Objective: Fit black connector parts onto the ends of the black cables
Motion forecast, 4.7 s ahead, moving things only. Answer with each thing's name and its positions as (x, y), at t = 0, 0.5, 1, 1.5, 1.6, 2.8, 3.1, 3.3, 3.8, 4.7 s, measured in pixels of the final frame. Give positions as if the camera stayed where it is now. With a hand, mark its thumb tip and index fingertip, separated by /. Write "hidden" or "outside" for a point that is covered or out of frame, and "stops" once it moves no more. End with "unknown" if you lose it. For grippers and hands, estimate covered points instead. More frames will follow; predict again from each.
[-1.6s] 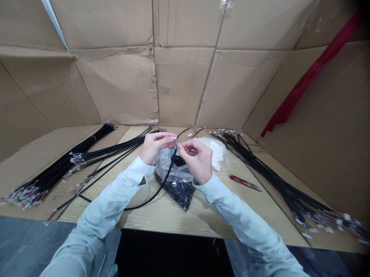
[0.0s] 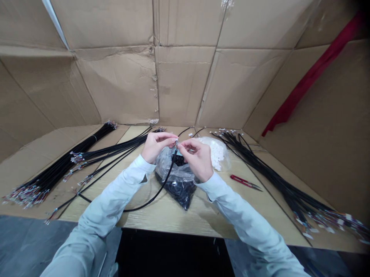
black cable: (145, 205) (145, 204) (146, 201) (149, 199) (148, 202) (150, 205) stops
small white connector: (176, 141) (178, 141) (178, 138) (182, 139) (184, 141) (186, 145) stops
left hand: (177, 140)/(178, 138) (179, 142)/(179, 139) (179, 140)/(179, 134) (186, 146)/(183, 142) (188, 148)/(184, 144) (189, 148)/(186, 151) (189, 149)/(186, 151) (188, 148)/(186, 150) (180, 142)/(188, 149) (187, 149)/(190, 153)
right hand: (179, 146)/(178, 148) (179, 146)/(178, 149) (180, 142)/(179, 144) (189, 132)/(185, 139) (188, 133)/(186, 144) (200, 125)/(196, 142) (207, 122)/(203, 138) (202, 131)/(199, 141) (199, 134)/(198, 145) (197, 135)/(195, 143)

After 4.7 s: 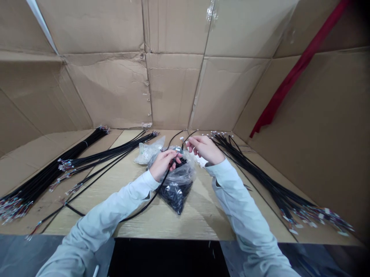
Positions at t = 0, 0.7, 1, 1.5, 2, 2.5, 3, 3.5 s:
black cable: (143, 209) (144, 209) (143, 210) (186, 160) (196, 169) (194, 168) (211, 151) (207, 163)
small white connector: (178, 149) (178, 149) (206, 141) (255, 125) (272, 152) hidden hidden hidden
left hand: (178, 152)/(181, 156) (177, 153)/(182, 156) (178, 153)/(180, 157) (182, 166)/(185, 167) (176, 167)/(182, 168) (182, 168)/(187, 164) (160, 139)/(168, 144) (146, 130)/(153, 136)
right hand: (188, 138)/(186, 146) (190, 133)/(189, 134) (177, 149)/(177, 150) (257, 119)/(253, 124) unknown

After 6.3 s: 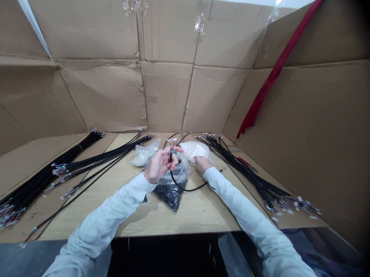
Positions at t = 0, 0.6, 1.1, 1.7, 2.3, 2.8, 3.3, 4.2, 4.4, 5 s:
black cable: (191, 190) (191, 188) (191, 188) (185, 184) (195, 187) (196, 185) (197, 185) (192, 185) (193, 185) (196, 190)
small white connector: (224, 168) (227, 169) hidden hidden (233, 166) (231, 166) (232, 166) hidden hidden hidden
small white connector: hidden (196, 157) (191, 150) (176, 147) (162, 144) (156, 144) (159, 141) (173, 140) (173, 140) (177, 137)
left hand: (170, 148)/(182, 152) (172, 144)/(176, 149) (170, 144)/(174, 147) (157, 142)/(159, 141) (179, 159)/(184, 162) (181, 159)/(185, 164) (181, 160)/(184, 164) (173, 150)/(174, 154) (174, 151)/(176, 153) (177, 155)/(176, 151)

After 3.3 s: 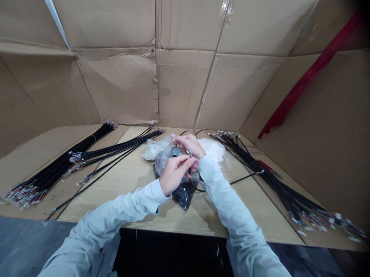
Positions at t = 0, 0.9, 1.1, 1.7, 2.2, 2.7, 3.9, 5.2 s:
black cable: (215, 189) (209, 188) (210, 188) (214, 193) (216, 207) (213, 204) (216, 201) (216, 204)
small white connector: (173, 137) (190, 137) (190, 136) (194, 134) (198, 140) (198, 143) (201, 142) (201, 141)
left hand: (198, 159)/(200, 163) (189, 148)/(189, 151) (191, 149)/(191, 151) (194, 153)/(192, 148) (203, 161)/(196, 157) (203, 162)/(196, 157) (203, 155)/(199, 148) (199, 151)/(193, 141)
right hand: (169, 134)/(177, 145) (191, 138)/(186, 144) (189, 138)/(187, 144) (196, 131)/(190, 137) (193, 143)/(191, 137) (195, 147)/(198, 149) (201, 145)/(201, 141) (203, 142)/(201, 141)

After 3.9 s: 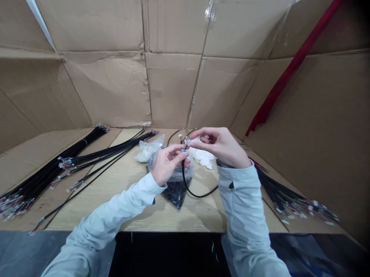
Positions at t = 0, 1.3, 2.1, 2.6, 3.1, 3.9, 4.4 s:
black cable: (203, 196) (204, 199) (208, 203) (202, 196) (210, 204) (201, 191) (201, 189)
left hand: (190, 153)/(187, 147) (187, 150)/(182, 141) (184, 146)/(185, 147) (184, 146)/(184, 147) (185, 147)/(184, 149) (181, 146)/(181, 147) (181, 151)/(184, 149)
right hand: (188, 144)/(189, 141) (190, 141)/(189, 140) (187, 142)/(183, 141) (183, 142)/(186, 149) (183, 144)/(185, 147) (189, 145)/(190, 141) (188, 146)/(187, 141)

